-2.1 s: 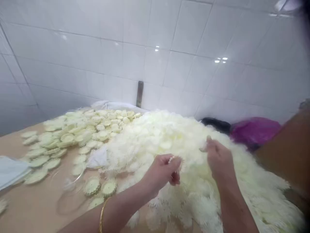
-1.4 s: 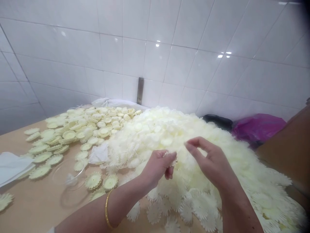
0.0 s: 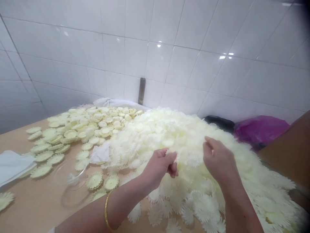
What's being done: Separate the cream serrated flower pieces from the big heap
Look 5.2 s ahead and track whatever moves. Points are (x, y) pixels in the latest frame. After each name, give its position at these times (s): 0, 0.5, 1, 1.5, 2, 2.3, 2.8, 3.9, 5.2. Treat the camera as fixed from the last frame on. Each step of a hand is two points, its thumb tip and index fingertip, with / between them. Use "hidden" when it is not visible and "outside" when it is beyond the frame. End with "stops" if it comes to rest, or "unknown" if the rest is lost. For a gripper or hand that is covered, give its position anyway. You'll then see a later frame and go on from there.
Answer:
stack of cream serrated flower pieces: (171, 156) (171, 161) (179, 165) (174, 157) (177, 157) (176, 161) (173, 160) (173, 150) (172, 161)
left hand: (179, 152)/(173, 160) (170, 143)/(175, 163) (187, 161)/(182, 170) (178, 153)/(170, 164) (182, 153)/(182, 166) (184, 158)/(178, 171) (184, 158)/(169, 167) (176, 146)/(180, 152) (177, 150)/(179, 158)
right hand: (207, 144)/(203, 138) (176, 156)/(173, 159) (209, 136)/(205, 147) (180, 155)/(180, 156) (182, 151)/(181, 156) (208, 137)/(207, 146) (179, 162)/(179, 155) (187, 141)/(189, 152) (176, 157)/(175, 162)

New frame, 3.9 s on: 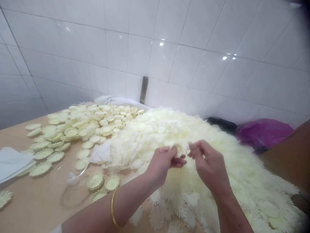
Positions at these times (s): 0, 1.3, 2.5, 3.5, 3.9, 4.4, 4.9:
stack of cream serrated flower pieces: (176, 151) (176, 163) (174, 158) (175, 154) stops
left hand: (180, 147)/(184, 153) (181, 151)/(182, 160) (179, 154)/(174, 161) (180, 153)/(172, 154) (181, 154)/(170, 158) (181, 152)/(176, 162) (179, 149)/(175, 158)
right hand: (192, 143)/(193, 154) (181, 159)/(179, 164) (200, 144)/(204, 147) (184, 150)/(182, 158) (180, 151)/(182, 161) (190, 146)/(194, 158) (194, 141)/(190, 152)

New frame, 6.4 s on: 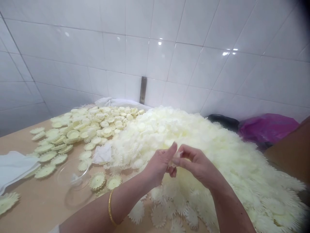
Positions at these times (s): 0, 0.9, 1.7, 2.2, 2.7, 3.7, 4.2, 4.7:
stack of cream serrated flower pieces: (174, 160) (172, 154) (175, 154) (179, 156) (176, 148) (167, 142) (175, 144) (176, 148)
left hand: (177, 146)/(178, 163) (182, 155)/(177, 158) (181, 148)/(176, 163) (186, 150)/(176, 167) (179, 144)/(181, 152) (170, 137)/(166, 145) (178, 140)/(173, 148) (185, 144)/(184, 150)
right hand: (173, 158)/(175, 162) (188, 142)/(190, 150) (193, 138)/(193, 152) (199, 137)/(198, 151) (193, 135)/(189, 136) (176, 128)/(176, 139) (185, 129)/(183, 140) (190, 130)/(192, 143)

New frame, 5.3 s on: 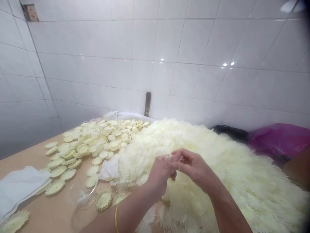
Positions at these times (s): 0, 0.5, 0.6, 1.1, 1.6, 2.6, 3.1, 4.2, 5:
stack of cream serrated flower pieces: (171, 162) (178, 161) (179, 160) (178, 165) (172, 166) (179, 166) (175, 162) (183, 165) (176, 163)
left hand: (178, 153)/(177, 167) (184, 154)/(181, 162) (184, 154)/(181, 163) (183, 157)/(179, 167) (181, 156)/(174, 170) (184, 159)/(177, 169) (182, 159)/(178, 166) (183, 158)/(186, 173) (181, 158)/(182, 171)
right hand: (173, 161)/(172, 161) (189, 146)/(184, 153) (188, 145)/(185, 154) (194, 149)/(190, 146) (174, 167)/(177, 168) (214, 140)/(214, 151) (198, 146)/(196, 150) (194, 146)/(197, 158) (199, 147)/(204, 156)

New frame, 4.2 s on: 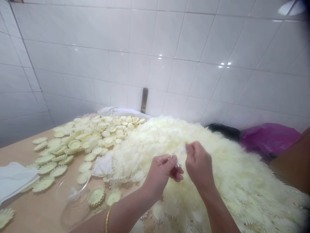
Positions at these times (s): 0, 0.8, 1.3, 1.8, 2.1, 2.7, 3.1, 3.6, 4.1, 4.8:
stack of cream serrated flower pieces: (176, 162) (170, 160) (170, 160) (176, 163) (172, 161) (175, 161) (172, 162) (171, 166) (176, 168) (174, 166)
left hand: (177, 155)/(179, 169) (175, 154)/(175, 168) (178, 158)/(170, 168) (178, 158)/(179, 165) (174, 157)/(174, 163) (180, 161)/(173, 166) (178, 159)/(173, 168) (180, 162)/(169, 170) (177, 156)/(179, 171) (179, 159)/(176, 170)
right hand: (188, 143)/(190, 154) (193, 144)/(197, 152) (177, 156)/(182, 165) (183, 154)/(185, 161) (186, 149)/(189, 157) (174, 162)/(173, 162) (216, 143)/(214, 144) (184, 160)/(189, 165) (176, 164)/(182, 171) (199, 144)/(206, 154)

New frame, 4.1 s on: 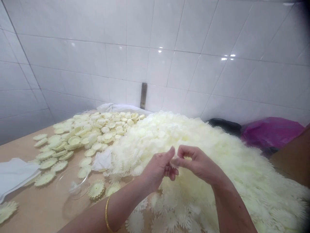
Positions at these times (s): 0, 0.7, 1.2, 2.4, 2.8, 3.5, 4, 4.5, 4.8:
cream serrated flower piece: hidden hidden hidden (178, 151) (201, 142) hidden hidden hidden hidden
left hand: (175, 150)/(177, 165) (177, 154)/(174, 164) (178, 155)/(169, 166) (177, 154)/(174, 166) (174, 154)/(171, 164) (178, 156)/(172, 164) (177, 153)/(179, 168) (176, 154)/(174, 163) (178, 155)/(172, 164)
right hand: (173, 158)/(180, 165) (198, 138)/(205, 149) (172, 163)/(180, 166) (177, 147)/(181, 158) (199, 140)/(201, 146) (179, 154)/(180, 158) (172, 162)/(177, 169) (203, 140)/(202, 137) (188, 146)/(187, 149)

